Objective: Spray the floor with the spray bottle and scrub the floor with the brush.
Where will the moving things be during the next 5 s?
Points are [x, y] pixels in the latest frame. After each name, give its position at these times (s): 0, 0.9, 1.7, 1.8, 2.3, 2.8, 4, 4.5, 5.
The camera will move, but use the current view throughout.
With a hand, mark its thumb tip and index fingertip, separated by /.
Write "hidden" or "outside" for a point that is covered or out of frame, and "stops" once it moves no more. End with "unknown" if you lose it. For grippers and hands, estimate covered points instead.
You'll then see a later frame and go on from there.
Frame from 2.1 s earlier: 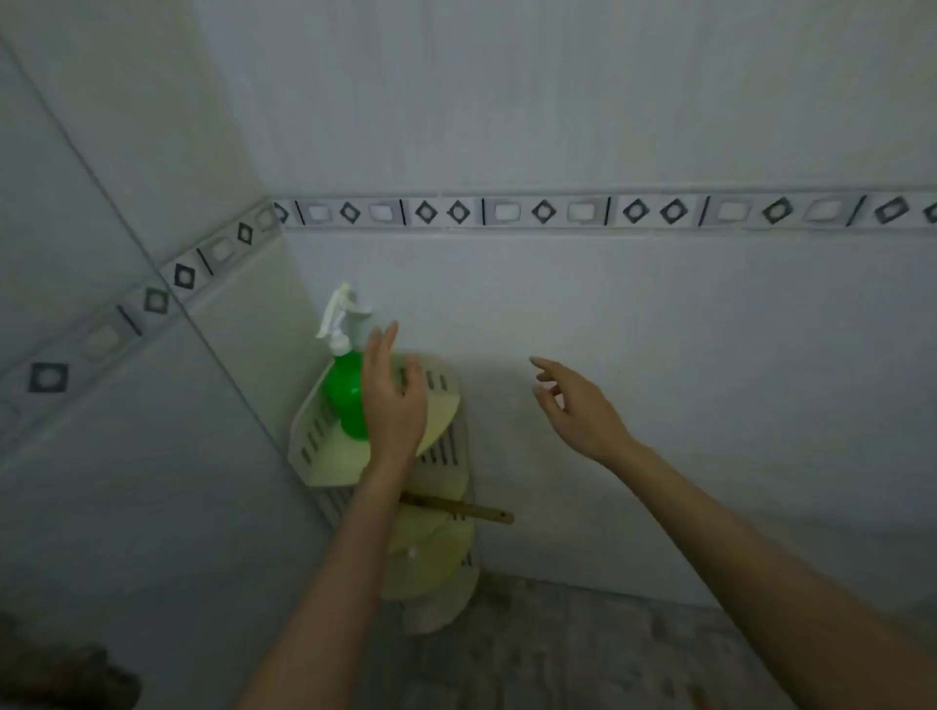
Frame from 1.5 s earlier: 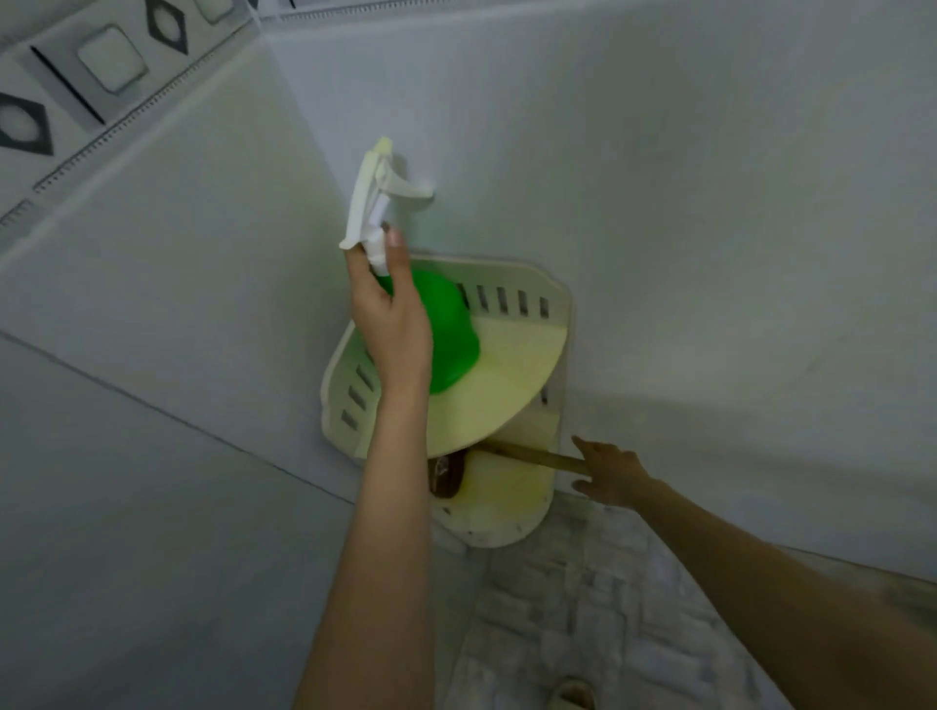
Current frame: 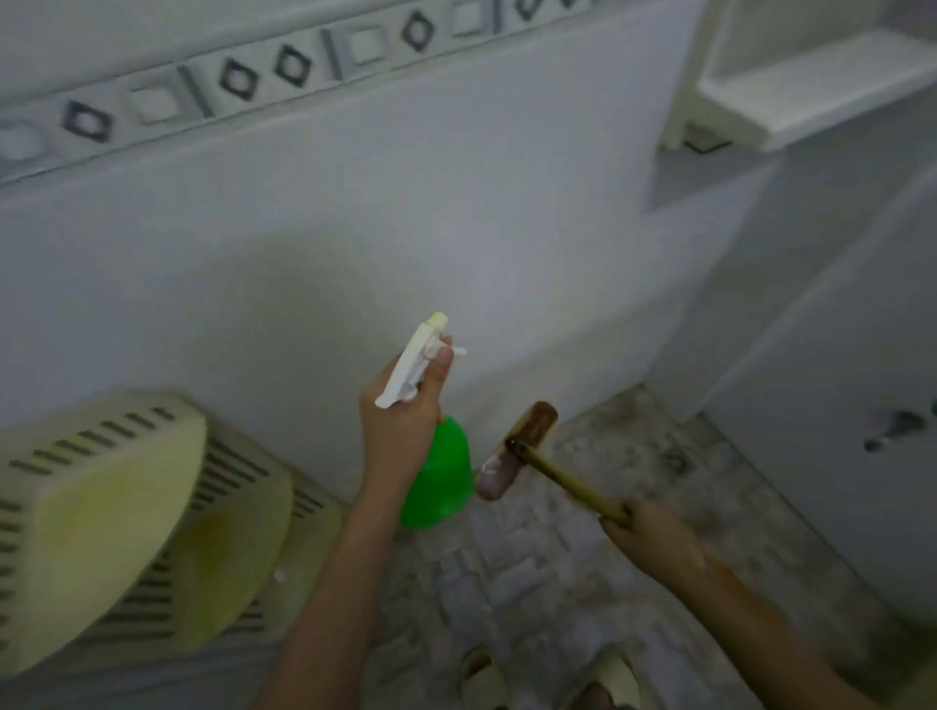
green spray bottle with white trigger: [435, 451] [738, 509] [649, 556] [646, 561] [648, 561] [648, 565] [669, 563] [676, 555] [668, 539]
wooden-handled scrub brush: [539, 463] [878, 537] [787, 581] [785, 581] [790, 601] [775, 618] [795, 617] [838, 608] [791, 582]
left hand: [442, 351]/[443, 337] [803, 480]/[810, 480] [716, 567]/[692, 566] [715, 573]/[689, 571] [718, 569]/[689, 570] [724, 582]/[698, 581] [744, 572]/[723, 576] [745, 549]/[725, 558] [733, 529]/[711, 536]
right hand: [601, 517]/[618, 530] [869, 599]/[867, 624] [783, 615]/[783, 628] [784, 621]/[793, 618] [805, 631]/[810, 629] [799, 649]/[795, 650] [802, 648]/[805, 640] [835, 634]/[838, 626] [811, 606]/[807, 604]

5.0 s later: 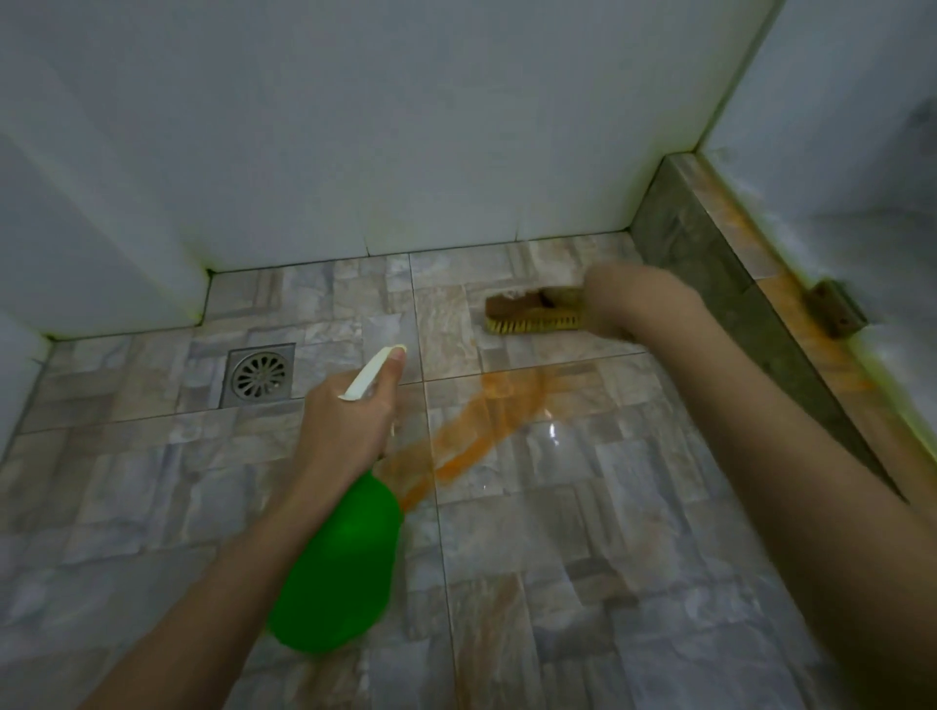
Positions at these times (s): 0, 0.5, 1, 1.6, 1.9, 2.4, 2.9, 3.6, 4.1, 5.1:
green spray bottle with white trigger: [347, 536] [306, 681] [295, 707] [273, 626] [257, 631] [229, 629] [203, 605] [183, 580] [203, 568] outside
wooden-handled scrub brush: [548, 306] [512, 323] [503, 367] [492, 402] [495, 421] [461, 340] [433, 348] [437, 282] [463, 263] [336, 302]
left hand: [397, 342]/[398, 405] [419, 467]/[400, 530] [414, 471]/[393, 531] [318, 379]/[353, 428] [277, 367]/[321, 406] [237, 365]/[284, 405] [182, 352]/[224, 384] [139, 355]/[195, 379] [171, 349]/[224, 370] outside
right hand: [599, 299]/[592, 304] [565, 360]/[513, 310] [569, 397]/[520, 365] [564, 452]/[499, 397] [558, 456]/[505, 420] [524, 368]/[466, 328] [487, 355]/[451, 324] [475, 334]/[451, 277] [484, 302]/[467, 252] [368, 352]/[353, 313]

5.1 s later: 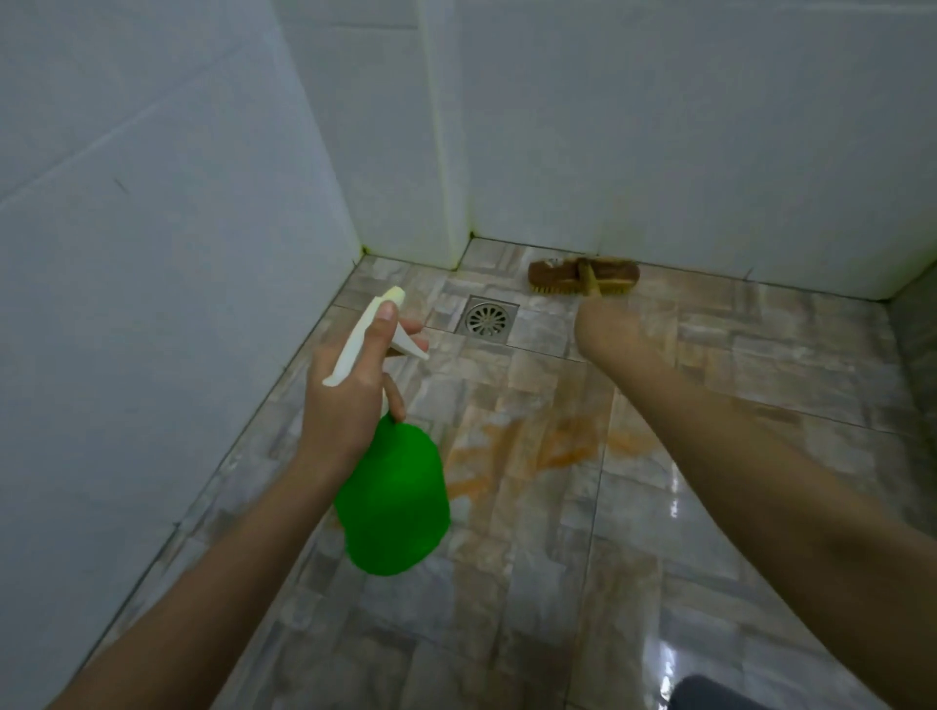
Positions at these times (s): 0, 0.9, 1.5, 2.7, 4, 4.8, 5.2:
green spray bottle with white trigger: [389, 471] [280, 384] [257, 413] [167, 443] [131, 460] [141, 452] [150, 447]
wooden-handled scrub brush: [587, 277] [507, 265] [484, 266] [362, 273] [337, 307] [319, 335] [318, 343]
left hand: [382, 296]/[423, 319] [280, 247]/[314, 266] [250, 275]/[292, 282] [160, 294]/[181, 298] [132, 312]/[168, 322] [143, 305]/[177, 316] [148, 302]/[181, 314]
right hand: [599, 322]/[593, 290] [509, 301]/[513, 282] [500, 314]/[500, 269] [380, 316]/[373, 274] [410, 331]/[388, 310] [406, 326]/[378, 314] [410, 339]/[382, 322]

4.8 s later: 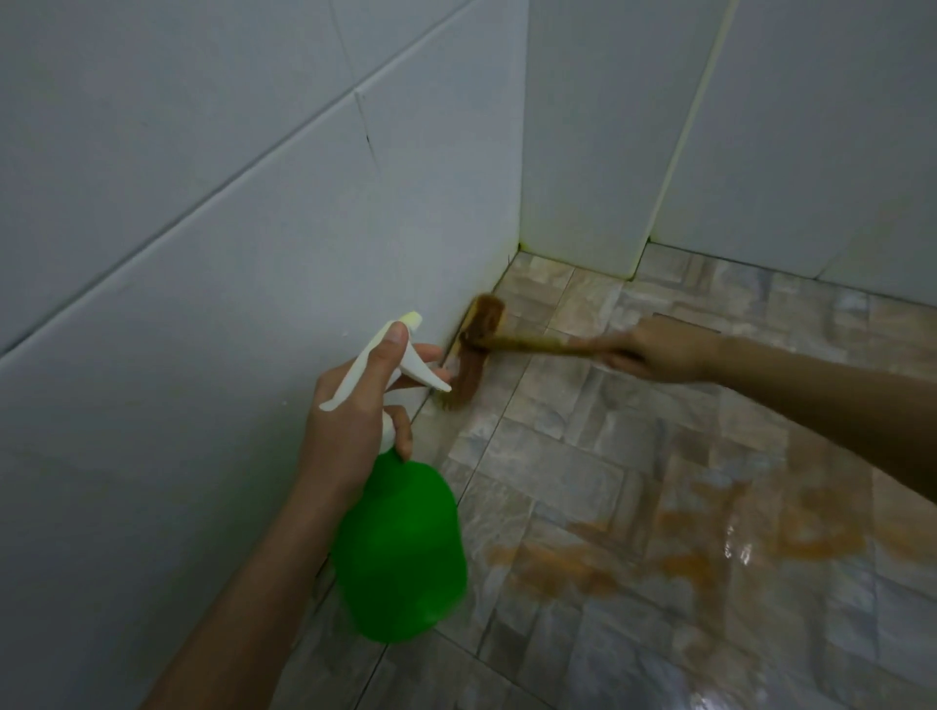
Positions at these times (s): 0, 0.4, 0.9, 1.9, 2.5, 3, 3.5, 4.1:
green spray bottle with white trigger: [397, 517] [402, 509] [411, 514] [430, 522] [573, 485] [676, 462] [871, 450] outside
wooden-handled scrub brush: [495, 345] [490, 355] [514, 308] [612, 289] [725, 264] [736, 268] [917, 304] outside
left hand: [399, 310]/[445, 330] [402, 306]/[443, 327] [415, 317]/[455, 342] [441, 334]/[474, 351] [585, 312]/[620, 323] [695, 288]/[741, 303] outside outside
right hand: [606, 347]/[572, 328] [606, 363]/[574, 339] [605, 342]/[580, 315] [594, 349]/[615, 308] [719, 318]/[728, 278] [743, 332]/[748, 299] outside outside

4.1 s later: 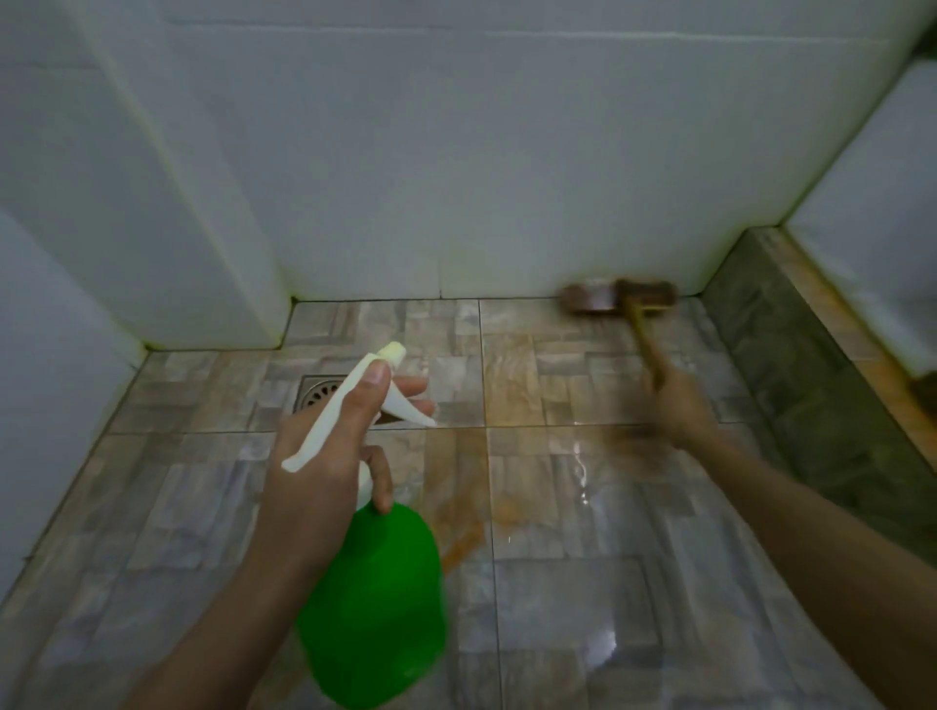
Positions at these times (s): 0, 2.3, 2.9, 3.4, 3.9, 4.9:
green spray bottle with white trigger: [373, 568] hidden hidden [484, 513] [505, 651] outside
wooden-handled scrub brush: [628, 309] hidden hidden [717, 392] [778, 568] [850, 667]

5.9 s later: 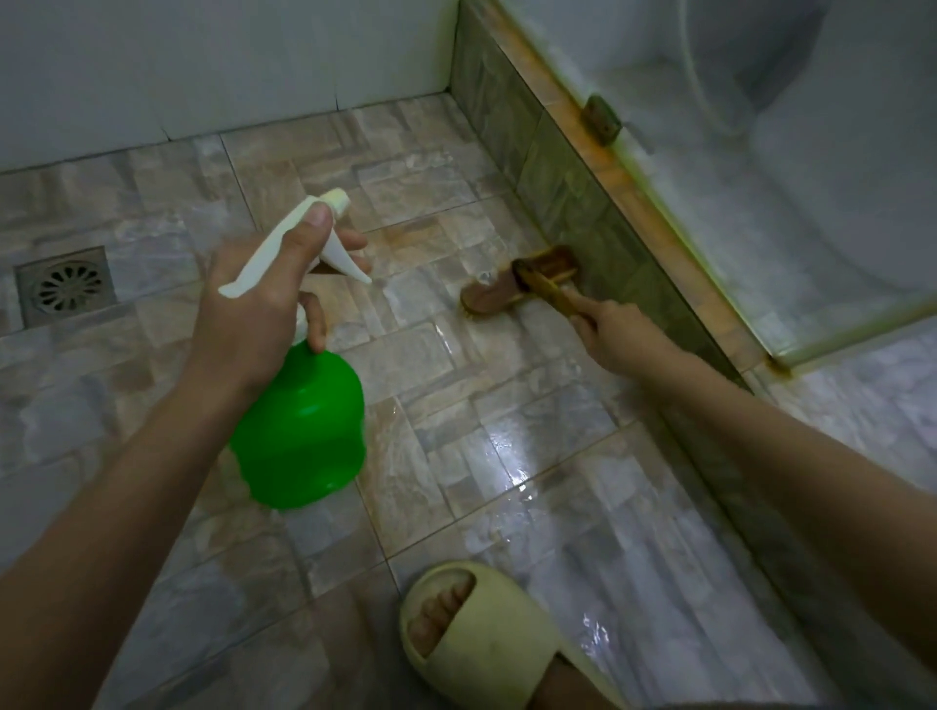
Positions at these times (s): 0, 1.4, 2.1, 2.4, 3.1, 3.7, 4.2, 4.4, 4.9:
green spray bottle with white trigger: [300, 401] [187, 576] [111, 638] [48, 684] [131, 631] outside outside outside outside
wooden-handled scrub brush: [534, 283] [453, 357] [316, 328] [287, 351] [307, 396] [257, 414] [138, 432] [164, 486] [27, 379]
left hand: [317, 197]/[352, 193] [318, 380]/[299, 460] [185, 394]/[210, 470] [115, 410]/[145, 488] [163, 389]/[176, 452] outside/[60, 505] outside/[18, 665] outside outside
right hand: [573, 317]/[558, 288] [533, 400]/[501, 355] [392, 349]/[347, 317] [364, 365]/[305, 343] [374, 406]/[329, 374] [324, 407]/[235, 394] [237, 443]/[183, 415] [249, 487]/[184, 466] [145, 403]/[74, 371]

